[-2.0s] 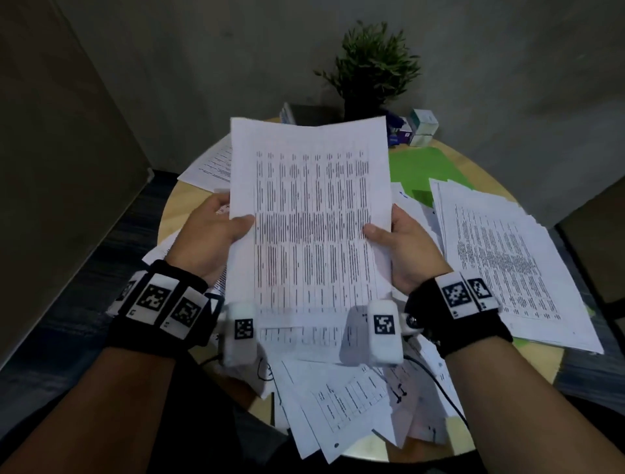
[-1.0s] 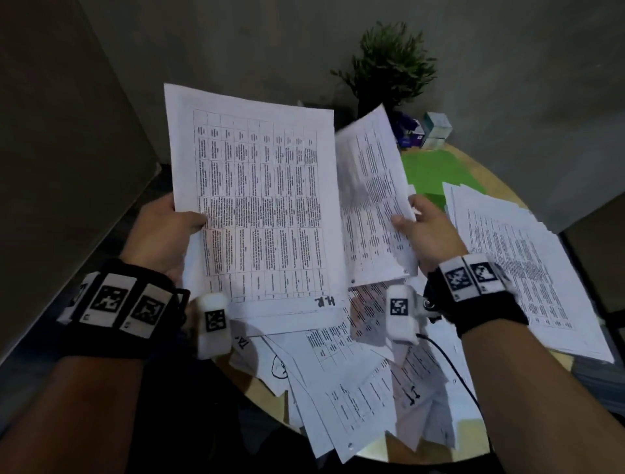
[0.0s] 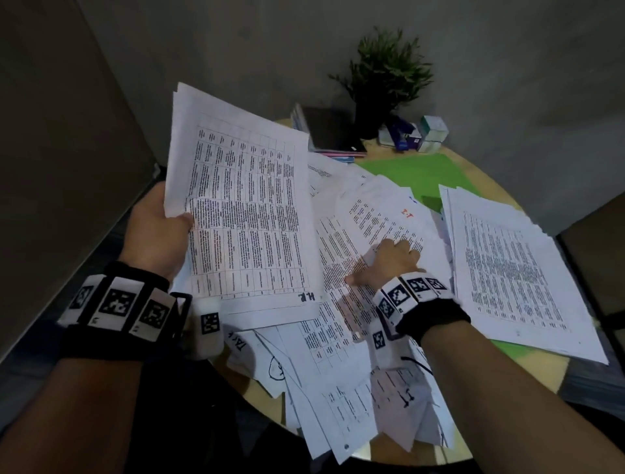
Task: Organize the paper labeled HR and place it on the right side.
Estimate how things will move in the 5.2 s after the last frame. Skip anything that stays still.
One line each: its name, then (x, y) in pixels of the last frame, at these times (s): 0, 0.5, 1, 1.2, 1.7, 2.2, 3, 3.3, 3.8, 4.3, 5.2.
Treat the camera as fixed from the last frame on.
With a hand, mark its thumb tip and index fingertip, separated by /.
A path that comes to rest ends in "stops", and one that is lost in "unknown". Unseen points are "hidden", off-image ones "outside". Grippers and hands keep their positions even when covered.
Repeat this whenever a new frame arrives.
printed paper stack marked HR: (244, 215) (248, 215) (253, 217) (247, 218) (273, 208) (267, 212) (257, 208) (296, 197) (205, 192) (217, 193) (222, 189)
left hand: (192, 216)/(196, 183) (194, 220)/(203, 184) (201, 220)/(211, 187) (196, 222)/(204, 188) (209, 186)/(227, 190) (216, 231)/(223, 190) (209, 226)/(218, 188) (218, 218)/(224, 180) (154, 220)/(151, 176) (164, 219)/(160, 176) (199, 211)/(196, 168)
right hand: (347, 279)/(377, 255) (348, 281)/(383, 256) (389, 264)/(386, 265) (448, 204)/(442, 198) (345, 225)/(337, 219) (380, 254)/(427, 254) (464, 139)/(456, 122) (372, 181)/(371, 173) (318, 228)/(339, 226) (345, 269)/(379, 249) (436, 133)/(430, 126)

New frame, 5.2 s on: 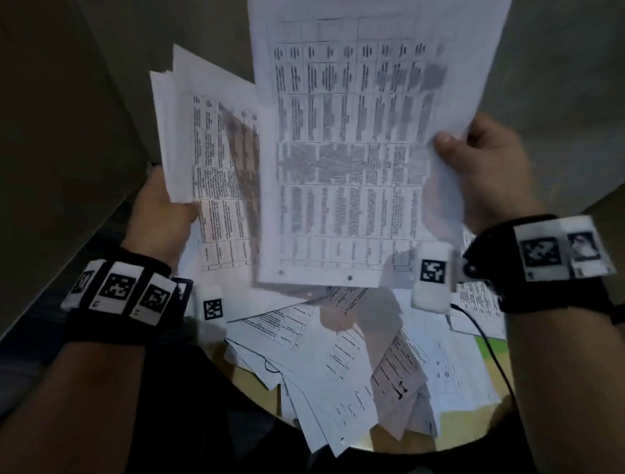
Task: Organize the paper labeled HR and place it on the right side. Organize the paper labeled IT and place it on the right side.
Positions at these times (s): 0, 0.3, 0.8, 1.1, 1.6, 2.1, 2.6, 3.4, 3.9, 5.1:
printed paper stack marked HR: (223, 186) (295, 188) (401, 217) (483, 248) (491, 264) (496, 266) stops
printed paper stack marked IT in red: hidden hidden hidden (361, 248) (361, 248) (361, 248) (344, 244) (250, 206) (219, 205) (244, 208)
left hand: (201, 206)/(198, 164) (220, 170)/(228, 164) (349, 239)/(340, 203) (438, 258)/(431, 214) (478, 272)/(449, 238) (333, 233)/(329, 217) (306, 245)/(295, 227) (200, 210)/(199, 182) (171, 206)/(168, 179) (196, 200)/(199, 174)
right hand: (430, 137)/(425, 130) (349, 187)/(360, 178) (456, 245)/(460, 237) (528, 276)/(540, 273) (524, 273)/(547, 270) (403, 270)/(413, 269) (388, 247)/(412, 239) (329, 186)/(331, 190) (326, 249)/(327, 242) (337, 278)/(353, 255)

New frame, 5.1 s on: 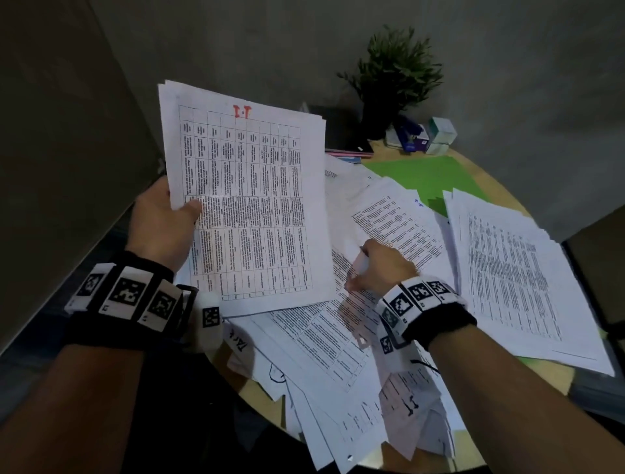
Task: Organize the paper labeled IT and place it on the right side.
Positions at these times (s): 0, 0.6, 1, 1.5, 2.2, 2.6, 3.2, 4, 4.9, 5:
printed paper stack marked IT in red: (249, 210) (295, 205) (286, 213) (258, 213) (262, 204) (264, 204) (303, 194) (247, 204) (274, 203) (282, 197)
left hand: (199, 202)/(203, 175) (234, 203)/(236, 176) (229, 198)/(234, 175) (208, 192)/(216, 174) (204, 189)/(207, 168) (208, 190)/(212, 172) (236, 191)/(241, 172) (203, 199)/(203, 169) (223, 200)/(228, 167) (228, 200)/(230, 167)
right hand: (346, 283)/(363, 259) (378, 218)/(365, 206) (361, 231)/(349, 235) (347, 291)/(365, 257) (372, 287)/(397, 269) (393, 284)/(410, 277) (413, 203)/(411, 196) (359, 266)/(382, 246) (441, 209)/(431, 210) (443, 204)/(430, 198)

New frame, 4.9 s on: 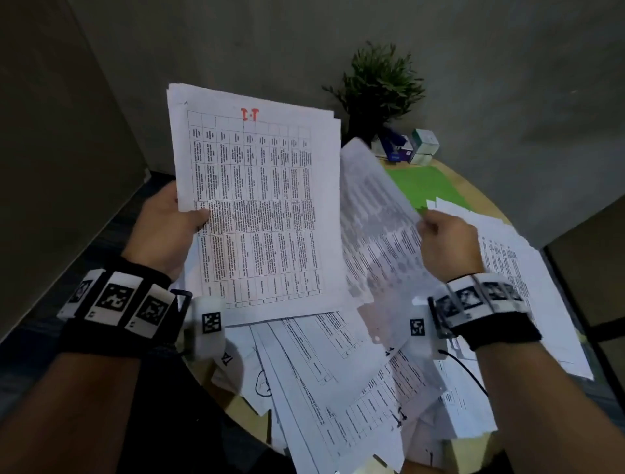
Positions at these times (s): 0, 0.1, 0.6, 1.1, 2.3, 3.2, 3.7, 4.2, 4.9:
printed paper stack marked IT in red: (259, 215) (267, 209) (287, 208) (262, 214) (293, 211) (266, 220) (336, 221) (347, 223) (483, 266)
left hand: (207, 213)/(212, 180) (212, 212)/(214, 179) (225, 212)/(222, 186) (205, 214)/(201, 176) (238, 219)/(239, 188) (209, 207)/(213, 186) (276, 217)/(276, 197) (289, 217)/(290, 193) (435, 258)/(431, 221)
right hand: (424, 219)/(414, 220) (425, 215)/(413, 208) (371, 210)/(359, 203) (343, 222)/(341, 231) (367, 214)/(351, 204) (384, 245)/(386, 235) (420, 222)/(407, 205) (403, 233)/(403, 222) (540, 298)/(538, 288)

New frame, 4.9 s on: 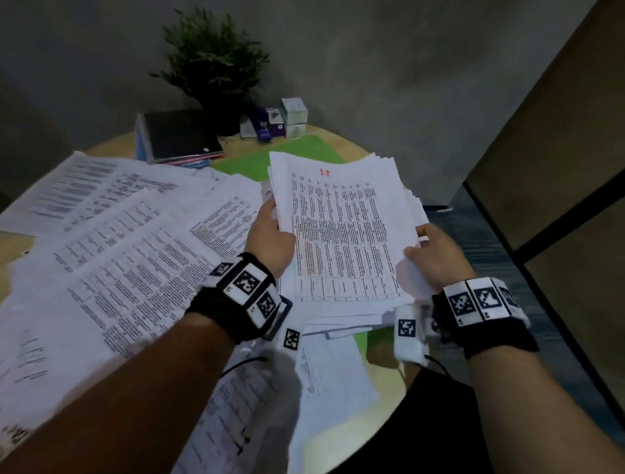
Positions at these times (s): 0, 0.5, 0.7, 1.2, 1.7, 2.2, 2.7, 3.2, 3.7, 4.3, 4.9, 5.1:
printed paper stack marked IT in red: (342, 233) (364, 240) (368, 240) (369, 241) (361, 245) stops
printed paper stack with torn corner: (142, 293) (142, 293) (142, 293) (142, 293) (142, 293) (128, 297) (30, 262) (10, 279) (57, 261) (61, 267) (25, 269) (27, 268)
left hand: (288, 238)/(280, 198) (339, 249)/(304, 216) (345, 249)/(309, 217) (332, 241)/(304, 204) (103, 258)/(97, 230) (61, 275)/(47, 248) outside outside (4, 279)/(11, 243) (8, 272)/outside outside outside
right hand: (408, 249)/(409, 238) (409, 250)/(423, 248) (406, 247)/(421, 251) (409, 232)/(434, 233) (216, 284)/(235, 260) (200, 263)/(199, 259) (143, 251)/(166, 257) (191, 330)/(224, 284) (179, 215)/(159, 196) (233, 283)/(264, 293) (202, 321)/(234, 288) (194, 339)/(239, 284)

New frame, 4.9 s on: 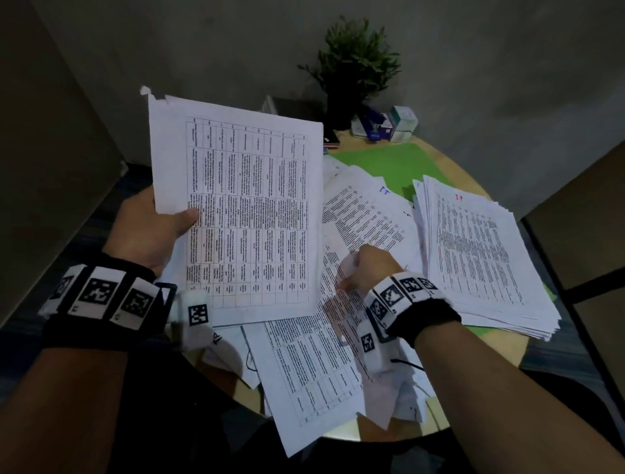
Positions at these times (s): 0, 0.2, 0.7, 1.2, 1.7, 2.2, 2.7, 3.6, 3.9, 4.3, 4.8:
printed paper stack with torn corner: (244, 212) (245, 211) (280, 204) (279, 211) (285, 212) (307, 203) (299, 203) (239, 198) (249, 198) (291, 191) (307, 199)
left hand: (198, 212)/(190, 183) (201, 211)/(193, 184) (218, 207)/(218, 181) (225, 203)/(226, 179) (228, 204)/(231, 180) (242, 204)/(243, 180) (235, 212)/(237, 182) (179, 207)/(183, 174) (190, 208)/(195, 171) (224, 206)/(225, 182) (241, 201)/(242, 181)
right hand: (340, 285)/(362, 264) (332, 299)/(367, 261) (373, 191)/(361, 174) (370, 235)/(394, 259) (398, 253)/(409, 261) (390, 206)/(382, 184) (361, 190)/(352, 182) (329, 239)/(340, 222) (354, 222)/(357, 223) (394, 216)/(397, 214) (389, 196)/(375, 205)

